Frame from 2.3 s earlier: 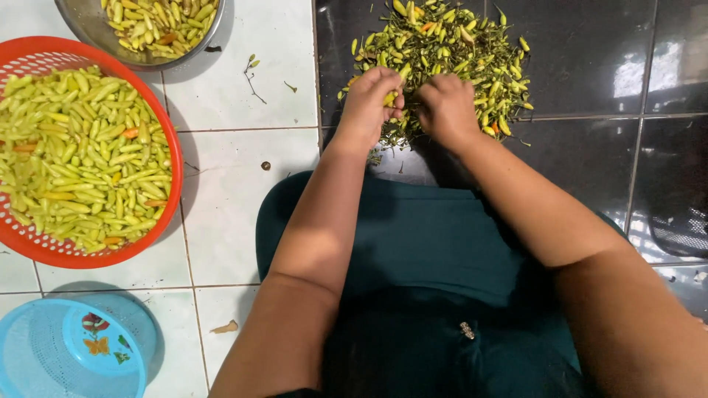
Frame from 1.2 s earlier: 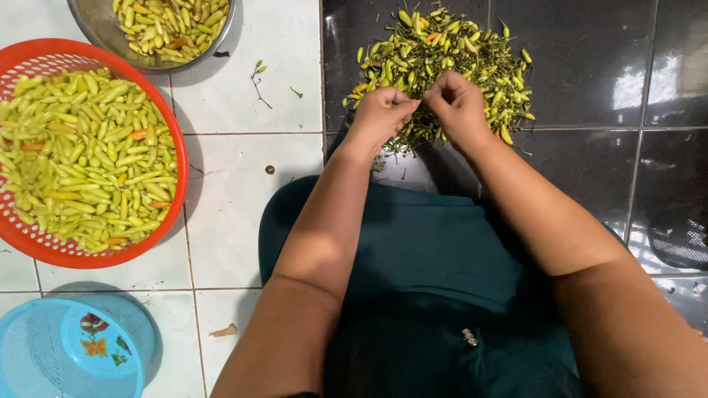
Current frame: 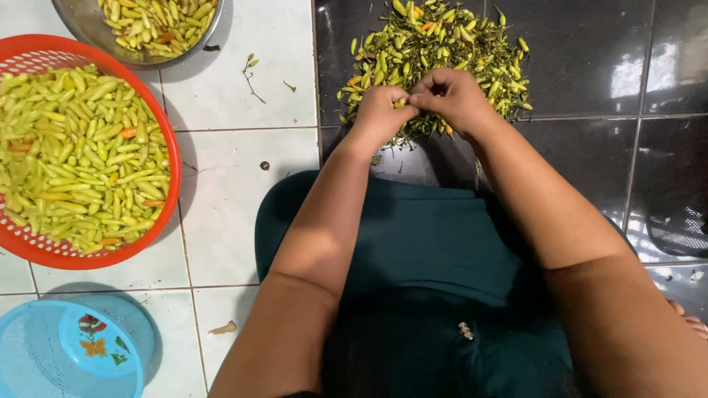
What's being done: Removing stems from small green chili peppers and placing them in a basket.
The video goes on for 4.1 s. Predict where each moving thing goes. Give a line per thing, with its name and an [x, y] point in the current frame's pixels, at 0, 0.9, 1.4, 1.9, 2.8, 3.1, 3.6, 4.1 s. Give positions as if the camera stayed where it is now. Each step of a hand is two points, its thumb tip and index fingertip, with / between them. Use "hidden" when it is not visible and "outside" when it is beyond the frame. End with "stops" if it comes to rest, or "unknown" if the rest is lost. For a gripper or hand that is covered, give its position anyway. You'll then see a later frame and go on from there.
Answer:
handful of green chilies: [398, 103] [410, 118] [410, 115] [396, 109] [406, 124] [403, 121] [399, 114] [395, 107]
small green chili: hidden hidden hidden hidden [432, 107] [428, 102] [417, 98] [403, 84]
left hand: [413, 110]/[406, 113] [427, 128]/[418, 123] [431, 126]/[425, 121] [405, 86]/[411, 97] [424, 110]/[420, 112] [419, 106]/[417, 108] [418, 99]/[411, 107] [396, 81]/[408, 94]
right hand: [415, 102]/[416, 97] [427, 119]/[432, 122] [434, 108]/[437, 109] [454, 103]/[452, 96] [435, 113]/[438, 102] [444, 106]/[444, 98] [469, 79]/[476, 84] [451, 100]/[458, 89]

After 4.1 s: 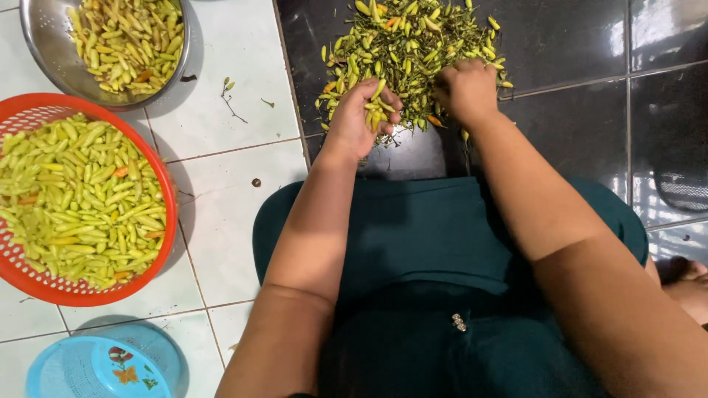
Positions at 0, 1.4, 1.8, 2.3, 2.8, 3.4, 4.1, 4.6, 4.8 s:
handful of green chilies: [375, 111] [380, 115] [374, 114] [375, 114] [375, 120] [384, 122] [388, 124] [376, 116] [380, 124]
small orange chili: [435, 121] [435, 121] [435, 121] [435, 121] [435, 121] [435, 121] [430, 113] [427, 109] [426, 108]
plump yellow-green chili: [465, 134] [465, 134] [465, 134] [465, 134] [422, 119] [377, 110] [369, 105] [358, 98] [363, 103]
small green chili: hidden [405, 95] [388, 89] [386, 91] hidden hidden hidden hidden hidden
left hand: [373, 85]/[386, 96] [401, 101]/[397, 103] [384, 93]/[382, 90] [382, 94]/[388, 79] [386, 88]/[387, 91] [396, 94]/[398, 102] [398, 92]/[405, 101] [378, 90]/[392, 78] [392, 93]/[404, 83]
right hand: [438, 92]/[444, 80] [413, 93]/[422, 94] [471, 115]/[488, 120] [459, 91]/[458, 97] [433, 124]/[446, 120] [422, 110]/[422, 101] [422, 91]/[432, 94] [429, 123]/[443, 119] [437, 118]/[441, 112]

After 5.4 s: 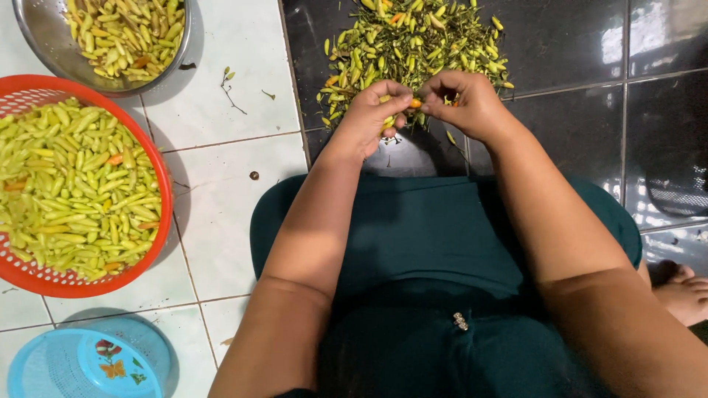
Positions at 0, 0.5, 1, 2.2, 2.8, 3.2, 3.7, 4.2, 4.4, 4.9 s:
handful of green chilies: [388, 121] [386, 112] [376, 107] [387, 122] [384, 116] [382, 113] [389, 118] [389, 122] [389, 122] [374, 103]
small orange chili: [415, 103] [410, 94] [386, 89] [394, 113] [395, 111] [395, 110] [396, 109] [396, 112] [396, 113] [375, 92]
yellow chili: [489, 108] [489, 108] [489, 108] [489, 108] [489, 108] [475, 103] [458, 99] [418, 100] [420, 100] [389, 70]
small green chili: hidden hidden hidden [411, 100] [407, 97] [402, 88] hidden hidden hidden hidden
left hand: [408, 99]/[407, 96] [403, 91]/[399, 88] [382, 81]/[384, 70] [405, 92]/[402, 95] [401, 100]/[399, 97] [397, 92]/[393, 87] [407, 96]/[410, 85] [406, 82]/[411, 91] [409, 92]/[409, 94] [379, 70]/[378, 72]
right hand: [427, 108]/[425, 97] [423, 99]/[433, 102] [446, 140]/[460, 129] [422, 100]/[426, 97] [417, 90]/[426, 92] [490, 105]/[501, 97] [471, 101]/[469, 96] [438, 107]/[439, 100] [433, 103]/[436, 99] [441, 88]/[449, 53]

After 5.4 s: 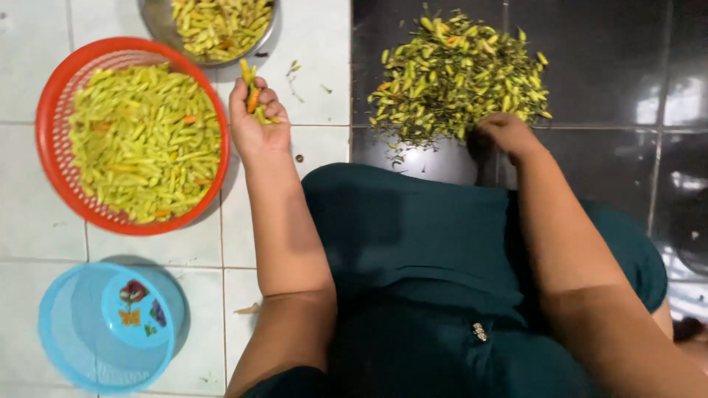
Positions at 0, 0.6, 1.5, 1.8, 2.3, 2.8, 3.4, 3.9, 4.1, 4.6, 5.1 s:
small orange chili: [252, 101] [201, 115] [109, 141] stops
yellow chili: [246, 72] [198, 110] [123, 170] stops
small green chili: hidden hidden hidden hidden hidden hidden hidden [445, 102] [445, 101] [439, 110] [422, 95]
left hand: [239, 82]/[245, 78] outside/[3, 135] [425, 79]/[425, 82] [396, 72]/[397, 76] [358, 67]/[361, 67] [363, 68]/[371, 68] [440, 114]/[437, 109] [444, 111]/[442, 100] [441, 107]/[442, 101] [438, 116]/[436, 114] [420, 102]/[429, 94]
right hand: [484, 127]/[480, 128] [472, 125]/[476, 126] [444, 135]/[444, 125] [451, 122]/[456, 109] [411, 131]/[408, 125] [392, 131]/[396, 119] [460, 109]/[466, 103] [447, 111]/[452, 107] [450, 100]/[448, 103] [448, 106]/[452, 109] [441, 131]/[437, 124]

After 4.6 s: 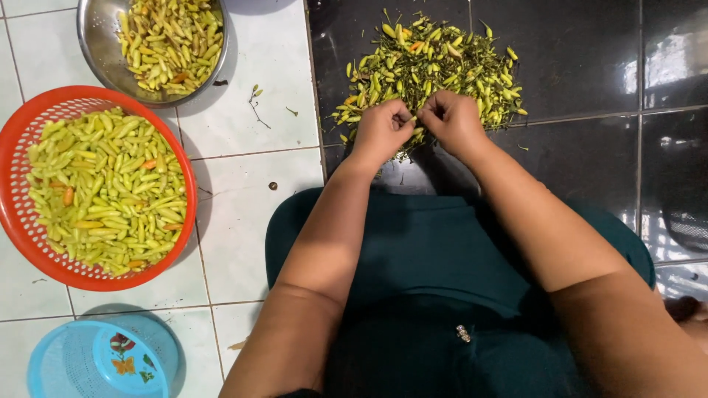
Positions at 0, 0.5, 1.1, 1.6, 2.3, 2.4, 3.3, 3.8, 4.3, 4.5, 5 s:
small green chili: [414, 118] [395, 105] hidden hidden hidden hidden hidden hidden hidden hidden hidden
small yellow-green chili: hidden hidden [416, 125] [415, 115] [402, 109] [403, 101] hidden hidden hidden hidden hidden
slender pale green chili: hidden hidden hidden hidden hidden hidden [418, 120] [411, 113] [410, 116] [411, 115] [390, 102]
left hand: [413, 126]/[411, 123] [393, 113]/[402, 102] [415, 133]/[410, 130] [411, 119]/[411, 122] [398, 111]/[398, 121] [396, 103]/[399, 112] [399, 100]/[402, 108] [404, 113]/[404, 118] [400, 112]/[399, 123] [402, 112]/[400, 124] [383, 98]/[395, 105]
right hand: [422, 113]/[427, 116] [420, 136]/[416, 129] [423, 117]/[426, 122] [421, 114]/[426, 112] [433, 108]/[437, 112] [424, 127]/[422, 118] [423, 113]/[425, 100] [417, 108]/[419, 94] [422, 112]/[424, 113] [424, 110]/[427, 113] [435, 121]/[440, 116]

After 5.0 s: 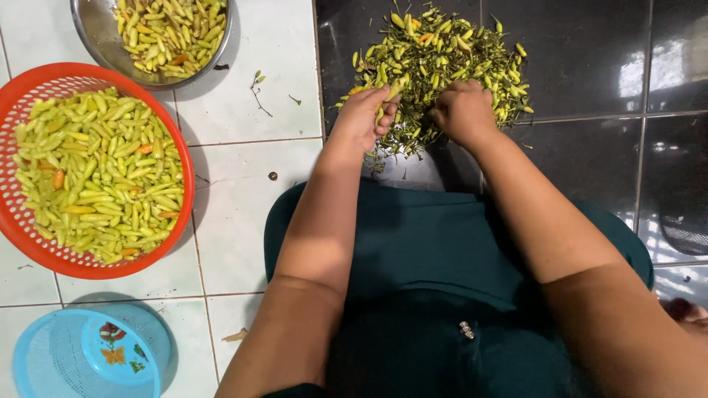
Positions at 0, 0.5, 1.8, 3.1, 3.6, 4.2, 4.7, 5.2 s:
slender pale green chili: [393, 92] [393, 76] hidden hidden hidden hidden hidden hidden
small green chili: hidden hidden [417, 104] [416, 103] [401, 99] [396, 109] [398, 113] [403, 126]
left hand: [386, 87]/[397, 95] [384, 79]/[393, 70] [412, 100]/[411, 109] [413, 111]/[410, 112] [401, 106]/[395, 112] [398, 89]/[405, 93] [406, 95]/[407, 99] [413, 105]/[408, 116]
right hand: [437, 112]/[442, 108] [419, 128]/[418, 123] [425, 96]/[429, 96] [424, 102]/[425, 98] [430, 102]/[431, 99] [413, 119]/[412, 110] [433, 91]/[431, 86] [416, 96]/[427, 105]

